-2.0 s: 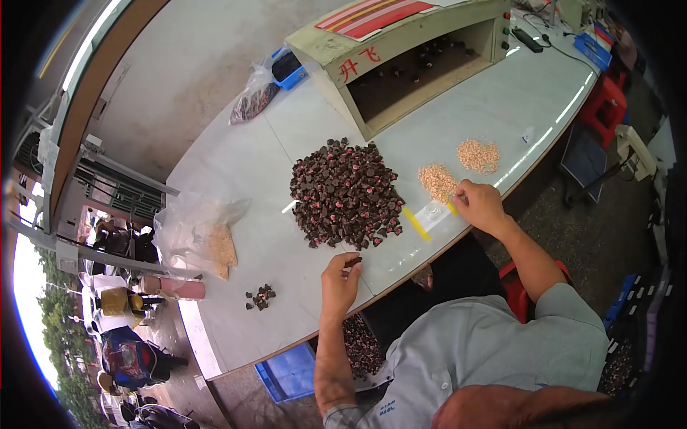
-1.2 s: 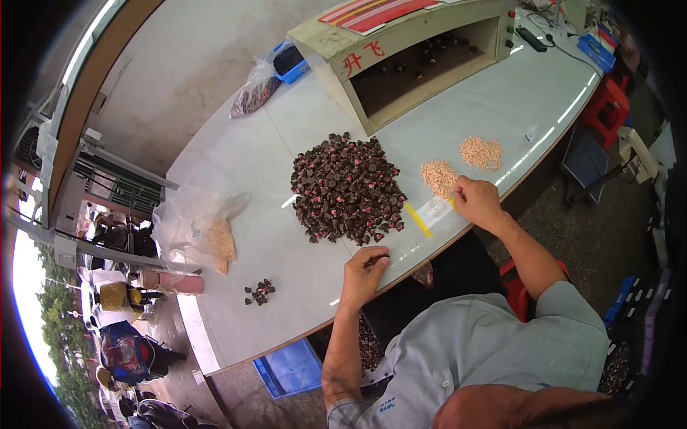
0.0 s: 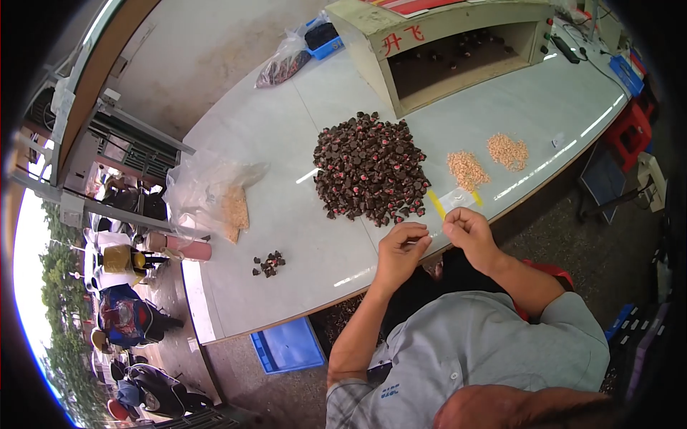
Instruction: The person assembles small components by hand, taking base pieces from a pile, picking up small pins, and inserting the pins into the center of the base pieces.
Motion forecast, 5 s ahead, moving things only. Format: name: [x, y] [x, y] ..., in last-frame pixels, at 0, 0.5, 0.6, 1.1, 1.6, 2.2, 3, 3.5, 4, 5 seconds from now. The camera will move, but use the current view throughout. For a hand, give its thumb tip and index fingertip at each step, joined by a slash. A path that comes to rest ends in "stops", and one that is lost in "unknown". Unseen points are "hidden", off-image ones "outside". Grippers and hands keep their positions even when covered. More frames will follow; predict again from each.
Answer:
small dark brown base piece: [411, 242] [416, 253] [417, 255] [422, 267] [425, 271] [421, 257] [415, 240] [413, 242] stops
left hand: [426, 240]/[426, 230] [422, 238]/[420, 231] [422, 240]/[421, 233] [423, 263]/[424, 263] [426, 269]/[425, 269] [421, 258]/[424, 254] [410, 241]/[415, 234] stops
right hand: [444, 226]/[444, 228] [427, 230]/[426, 233] [426, 232]/[427, 233] [431, 259]/[432, 255] [433, 263]/[434, 260] [448, 234]/[449, 231] [463, 196]/[467, 193] [423, 239]/[426, 236] [419, 240]/[423, 238] [531, 176]/[530, 172]

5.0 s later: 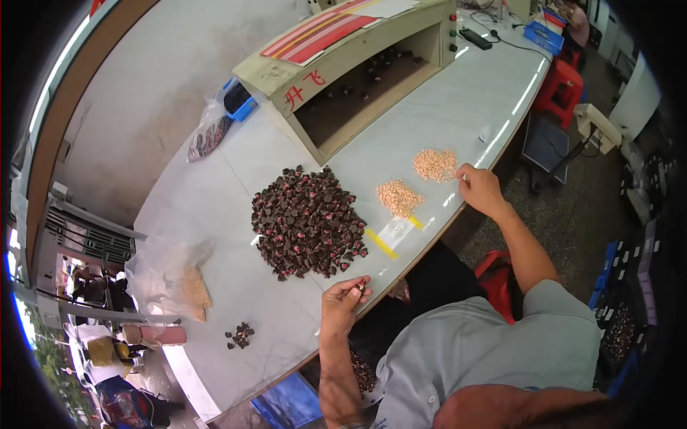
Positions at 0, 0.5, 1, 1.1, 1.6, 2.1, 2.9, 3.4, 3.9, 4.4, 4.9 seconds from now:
right hand: [463, 181]/[462, 177] [452, 181]/[452, 179] [448, 181]/[451, 181] [444, 185]/[447, 184] [367, 281]/[369, 277] [373, 274]/[373, 270] [374, 282]/[375, 276] [397, 226]/[400, 222] [398, 226]/[401, 222] [379, 267]/[379, 264] [368, 280]/[370, 279]

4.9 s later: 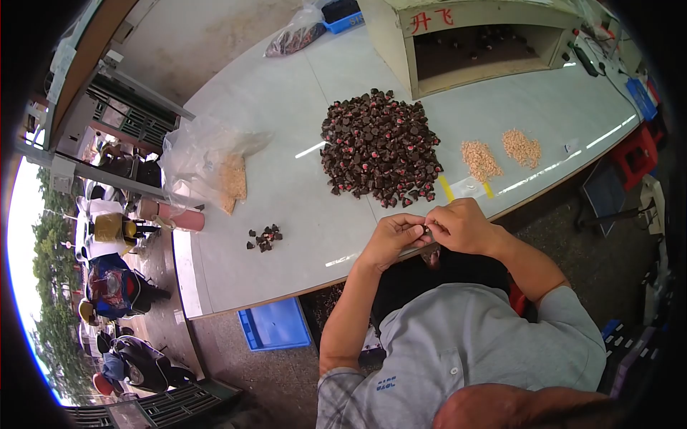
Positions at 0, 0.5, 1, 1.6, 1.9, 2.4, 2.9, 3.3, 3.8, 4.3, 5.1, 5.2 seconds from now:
small dark brown base piece: [426, 230] [423, 231] [404, 224] hidden hidden hidden hidden hidden hidden hidden hidden hidden
small dark brown base piece: hidden hidden hidden hidden [333, 192] [338, 207] [384, 218] [403, 225] [428, 231] [425, 223] stops
left hand: [420, 227]/[426, 221] [419, 230]/[424, 226] [401, 222]/[407, 216] [294, 221]/[284, 213] [339, 195]/[330, 190] [344, 209]/[336, 203] [396, 222]/[393, 213] [415, 228]/[417, 218] [428, 230]/[431, 225] [420, 220]/[422, 220] stops
right hand: [433, 224]/[436, 223] [424, 229]/[429, 216] [466, 197]/[472, 195] [470, 199]/[476, 199] [468, 207]/[474, 207] [487, 192]/[491, 191] [501, 184]/[504, 183] [494, 182]/[499, 183] [438, 233]/[443, 228] [435, 221]/[439, 217] [457, 207]/[460, 204] [465, 200]/[468, 197]

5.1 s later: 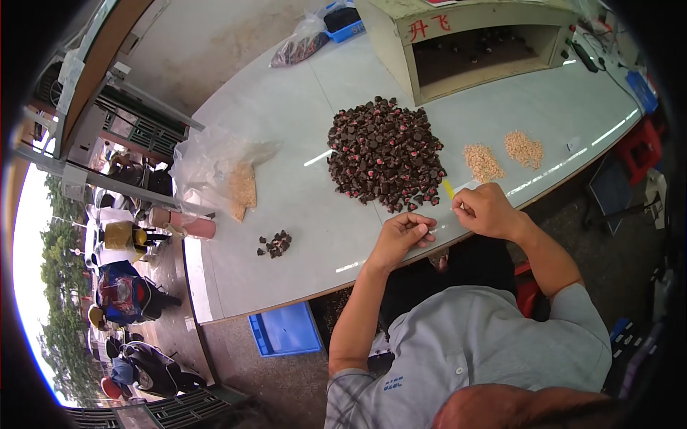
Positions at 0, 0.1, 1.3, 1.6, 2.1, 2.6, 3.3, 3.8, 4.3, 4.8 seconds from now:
right hand: [460, 209]/[463, 207] [468, 202]/[470, 200] [448, 222]/[450, 218] [437, 225]/[440, 222] [431, 229]/[435, 227] [527, 160]/[527, 160] [532, 170]/[531, 167] [526, 175]/[528, 174] [438, 228]/[442, 224] [438, 229]/[440, 224]

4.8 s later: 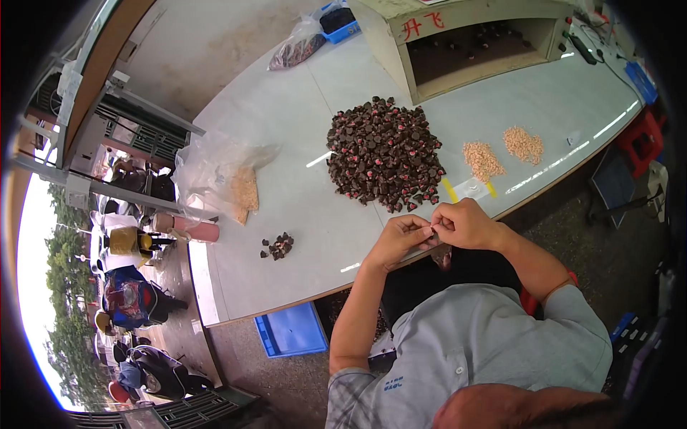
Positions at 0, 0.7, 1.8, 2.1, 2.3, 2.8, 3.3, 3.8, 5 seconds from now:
small dark brown base piece: [433, 231] [431, 230] [428, 226] [427, 229] [426, 228] [420, 226] [405, 223] hidden hidden
left hand: [429, 228]/[432, 229] [427, 229]/[432, 224] [423, 225]/[429, 220] [423, 226]/[429, 221] [422, 227]/[428, 222] [417, 223]/[423, 218] [400, 223]/[406, 215] [297, 232]/[285, 224] [397, 219]/[397, 213]
right hand: [437, 228]/[439, 223] [478, 185]/[480, 182] [436, 224]/[439, 222] [432, 224]/[436, 222] [430, 223]/[436, 215] [441, 201]/[447, 195] [496, 172]/[501, 172] [493, 175]/[497, 175] [507, 179]/[507, 176]

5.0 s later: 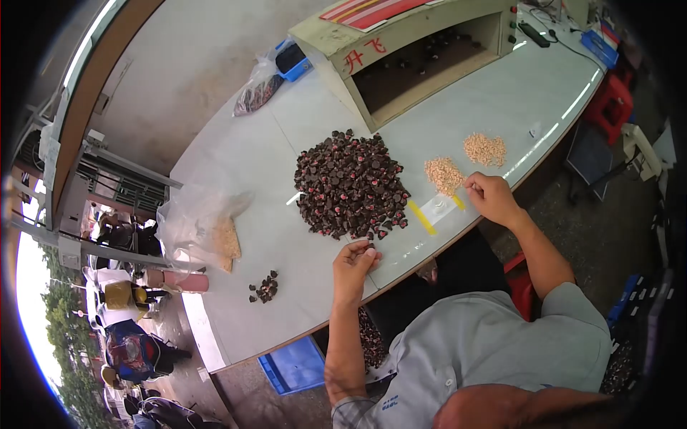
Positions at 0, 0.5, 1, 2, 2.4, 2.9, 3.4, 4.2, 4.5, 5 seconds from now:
small dark brown base piece: [370, 247] [380, 253] [379, 253] hidden hidden hidden [396, 255] [405, 255] stops
right hand: [471, 189]/[470, 186] [467, 194]/[461, 191] [465, 193]/[453, 188] [479, 198]/[469, 195] [482, 198]/[480, 195] [475, 205]/[476, 202] [427, 243]/[429, 240] [407, 252]/[403, 247] [402, 256]/[397, 245] [402, 253]/[397, 243]

